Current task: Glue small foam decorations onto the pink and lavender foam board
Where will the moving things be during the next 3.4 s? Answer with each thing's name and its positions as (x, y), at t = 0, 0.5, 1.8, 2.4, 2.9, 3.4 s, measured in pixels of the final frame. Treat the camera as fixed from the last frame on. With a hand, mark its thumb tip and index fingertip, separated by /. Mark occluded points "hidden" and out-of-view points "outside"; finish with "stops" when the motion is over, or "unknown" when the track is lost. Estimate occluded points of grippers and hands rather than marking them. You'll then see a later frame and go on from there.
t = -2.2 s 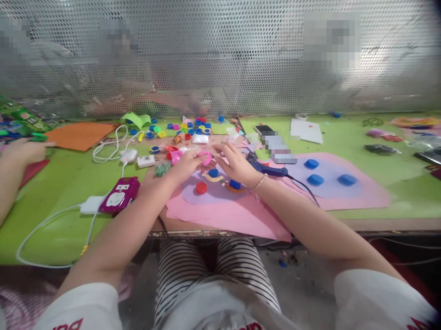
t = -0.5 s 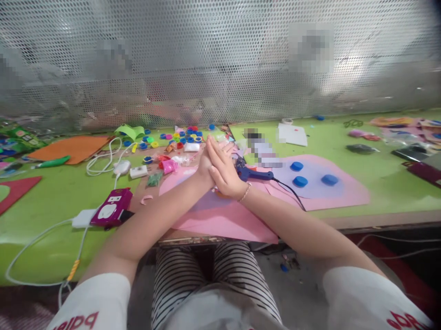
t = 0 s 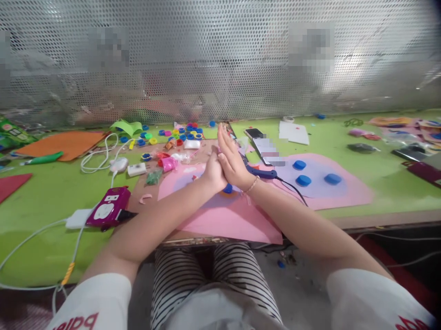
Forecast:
left hand: (219, 145)/(233, 138) (228, 155)/(237, 145) (209, 160)/(206, 145) (215, 150)/(228, 144) (218, 152)/(228, 142) (218, 149)/(231, 143)
right hand: (217, 154)/(216, 126) (212, 159)/(210, 131) (205, 172)/(205, 140) (216, 156)/(219, 128) (216, 152)/(212, 132) (215, 151)/(218, 127)

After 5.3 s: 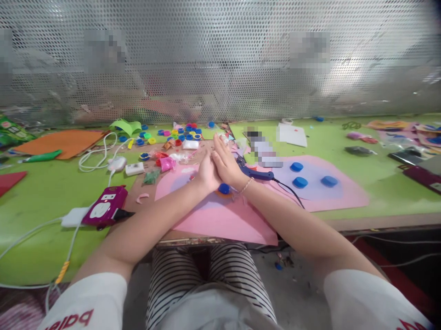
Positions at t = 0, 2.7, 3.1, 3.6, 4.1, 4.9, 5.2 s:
small piece of pink modeling clay: hidden hidden (214, 148) (222, 158) (210, 167) (203, 169) (205, 170)
left hand: (210, 150)/(227, 142) (215, 154)/(218, 143) (213, 147)/(228, 142) (221, 154)/(224, 153) unknown
right hand: (212, 154)/(209, 135) (200, 171)/(191, 148) (217, 151)/(215, 134) (225, 147)/(222, 130) (213, 155)/(204, 151) (206, 168)/(202, 168) (204, 172)/(202, 169)

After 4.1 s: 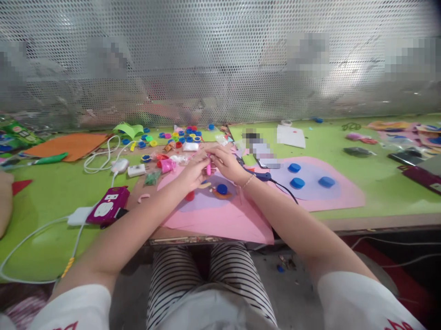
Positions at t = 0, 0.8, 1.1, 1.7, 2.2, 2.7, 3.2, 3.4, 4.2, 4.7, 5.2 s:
right hand: (211, 156)/(203, 153) (204, 169)/(201, 169) (202, 173)/(201, 170) (203, 176)/(204, 170) (202, 178)/(204, 172) (201, 180)/(202, 173) (201, 184)/(201, 172) (202, 178)/(198, 170) (203, 171)/(200, 171) stops

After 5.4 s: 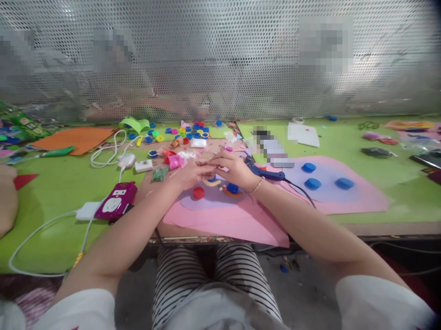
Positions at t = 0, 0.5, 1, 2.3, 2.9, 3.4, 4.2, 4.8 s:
left hand: (216, 169)/(217, 165) (216, 169)/(217, 165) (216, 168)/(217, 165) (213, 159)/(212, 168) (213, 160)/(211, 160) (211, 163)/(209, 161) (212, 161)/(209, 160) (211, 160)/(206, 159)
right hand: (213, 169)/(208, 166) (213, 169)/(208, 166) (213, 167)/(208, 165) (215, 161)/(212, 161) (215, 161)/(211, 161) (214, 164)/(207, 160) (215, 161)/(209, 160) (216, 158)/(213, 157)

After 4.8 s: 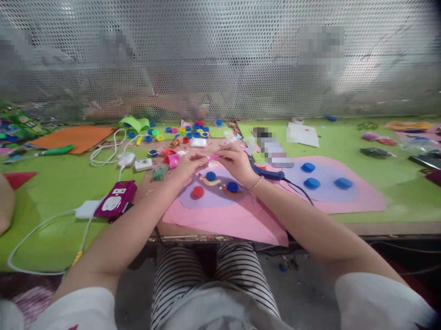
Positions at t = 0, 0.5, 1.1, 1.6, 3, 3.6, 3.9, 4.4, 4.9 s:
small piece of pink modeling clay: (213, 158) (213, 159) (212, 160) (212, 164) (209, 164) (210, 167) (209, 166) (193, 155) (190, 150)
left hand: (211, 159)/(206, 158) (210, 160)/(205, 159) (212, 162)/(210, 158) (214, 166)/(213, 160) (213, 161)/(213, 161) (215, 161)/(213, 159) (212, 158)/(211, 157) (191, 140)/(194, 156) (188, 137)/(192, 153)
right hand: (216, 157)/(213, 156) (216, 158)/(212, 157) (210, 171)/(206, 152) (210, 174)/(205, 150) (210, 174)/(205, 150) (207, 176)/(202, 154) (208, 176)/(202, 152) (211, 170)/(207, 147) (213, 166)/(207, 149)

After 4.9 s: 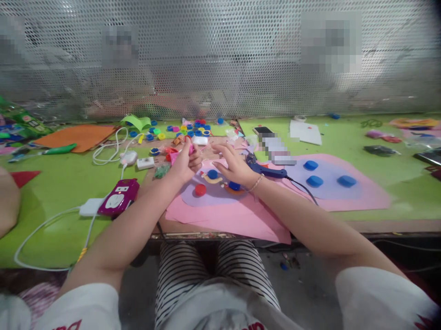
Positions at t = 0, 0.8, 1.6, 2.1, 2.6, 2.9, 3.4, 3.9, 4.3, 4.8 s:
small piece of pink modeling clay: (192, 148) (192, 152) hidden hidden hidden (215, 153) (214, 156) (219, 155) (222, 154) (226, 153)
left hand: (190, 135)/(194, 151) (195, 139)/(195, 154) (202, 146)/(220, 145) unknown
right hand: (215, 164)/(209, 147) (215, 162)/(207, 152) (206, 169)/(205, 141) (204, 179)/(197, 151) (204, 180)/(196, 153) (213, 166)/(211, 138) (214, 165)/(208, 141) (209, 171)/(201, 151) (211, 169)/(201, 154) (222, 156)/(218, 147)

